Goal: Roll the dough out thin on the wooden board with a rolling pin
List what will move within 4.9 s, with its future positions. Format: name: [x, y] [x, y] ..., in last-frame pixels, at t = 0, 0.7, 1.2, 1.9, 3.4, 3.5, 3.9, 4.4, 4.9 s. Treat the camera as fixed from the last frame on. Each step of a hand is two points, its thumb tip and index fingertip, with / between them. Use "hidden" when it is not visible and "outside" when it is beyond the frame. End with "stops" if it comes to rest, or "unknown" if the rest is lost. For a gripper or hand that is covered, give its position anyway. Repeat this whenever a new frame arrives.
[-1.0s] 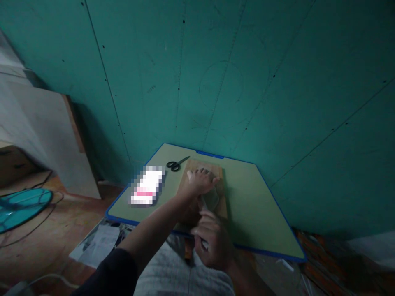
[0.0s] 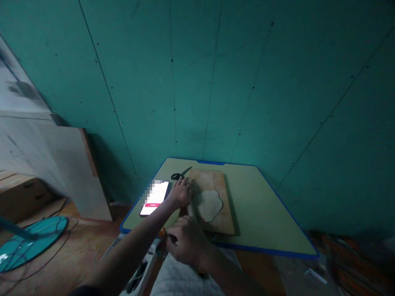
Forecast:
wooden rolling pin: [190, 209] [206, 208] [206, 204] [209, 203] [204, 196] [204, 197] [203, 202] [206, 215] [210, 198]
right hand: [168, 240]/[171, 244] [211, 228]/[205, 211] [225, 204]/[219, 200] [225, 194]/[221, 193] [215, 186]/[215, 184] [214, 189]/[214, 185] [214, 196]/[212, 192] [216, 210]/[216, 199] [218, 190]/[218, 190]

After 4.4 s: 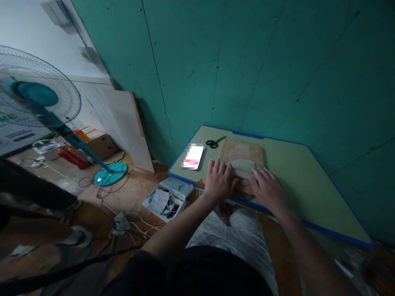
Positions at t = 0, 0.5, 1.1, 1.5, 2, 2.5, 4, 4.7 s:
wooden rolling pin: [239, 180] [244, 167] [246, 162] [240, 163] [238, 170] [236, 172] [244, 173] [242, 177]
left hand: [238, 180]/[231, 164] [242, 158]/[233, 156] [243, 149]/[233, 146] [240, 155]/[234, 151] [239, 169]/[233, 162] [232, 167]/[226, 163] [244, 176]/[239, 167] [238, 200]/[250, 196]
right hand: [251, 178]/[251, 169] [255, 161]/[253, 162] [259, 151]/[257, 154] [253, 157]/[252, 157] [249, 167]/[248, 164] [244, 174]/[248, 165] [254, 158]/[251, 153] [237, 168]/[230, 158]

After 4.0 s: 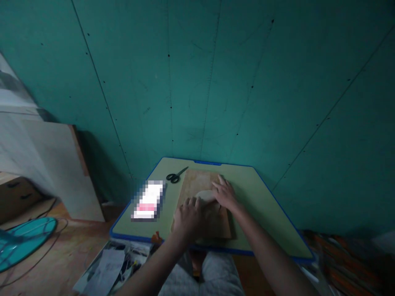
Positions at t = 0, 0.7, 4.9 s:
wooden rolling pin: [207, 206] [205, 213] [200, 211]
left hand: [206, 212]/[201, 201] [203, 244]/[214, 235] unknown
right hand: [214, 187]/[212, 182] [199, 202]/[192, 192] [216, 213]/[212, 203]

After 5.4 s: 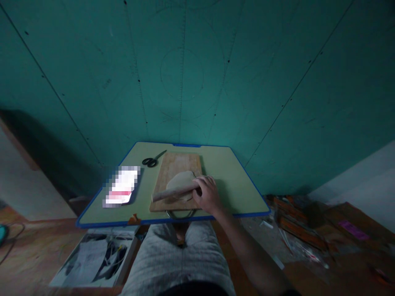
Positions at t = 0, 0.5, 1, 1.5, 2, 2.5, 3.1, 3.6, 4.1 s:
wooden rolling pin: [179, 191] [181, 188] [182, 184] [179, 188] [181, 197] [220, 178] [222, 179] [222, 179] [218, 183]
flat piece of dough: [182, 184] [182, 184] [182, 184] [182, 184] [182, 184] [185, 186] [184, 170] [185, 183] [182, 185]
right hand: [195, 190]/[191, 182] [195, 190]/[192, 182] [201, 171]/[200, 177] [198, 180]/[200, 185] [199, 190]/[203, 195] [235, 181]/[230, 191] [236, 180]/[232, 193] [235, 181]/[232, 193] [232, 182]/[229, 192]

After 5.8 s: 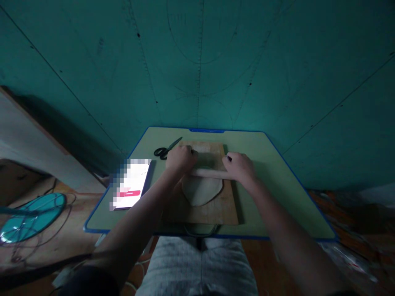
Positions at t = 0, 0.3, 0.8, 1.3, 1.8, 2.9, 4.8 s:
wooden rolling pin: [207, 173] [206, 173] [204, 190] [207, 189] [215, 178] [213, 183] [198, 184]
left hand: [192, 152]/[189, 155] [192, 155]/[187, 157] [191, 182]/[191, 174] [195, 176]/[194, 164] [208, 158]/[203, 151] [213, 200]/[209, 181] unknown
right hand: [225, 158]/[225, 164] [224, 159]/[224, 164] [224, 184]/[226, 189] [223, 190]/[226, 192] [227, 172]/[228, 168] [230, 172]/[229, 160] [217, 171]/[211, 167]

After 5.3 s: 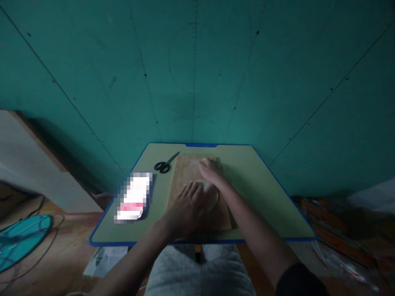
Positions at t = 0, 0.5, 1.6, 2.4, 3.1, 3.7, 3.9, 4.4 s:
wooden rolling pin: [204, 187] [208, 196] [201, 198] [199, 196] [198, 209] [210, 210] [214, 210] [207, 217]
left hand: [203, 208]/[209, 189] [211, 219]/[220, 194] [192, 200]/[195, 185] [189, 183]/[189, 182] [185, 192]/[187, 185] [217, 178]/[214, 173] [229, 179]/[219, 174] [218, 179]/[215, 172]
right hand: [201, 162]/[201, 165] [205, 174]/[203, 170] [222, 184]/[221, 186] [214, 194]/[223, 194] [212, 227]/[215, 214] [216, 259]/[207, 263] [204, 272]/[206, 272] [184, 284]/[186, 274]

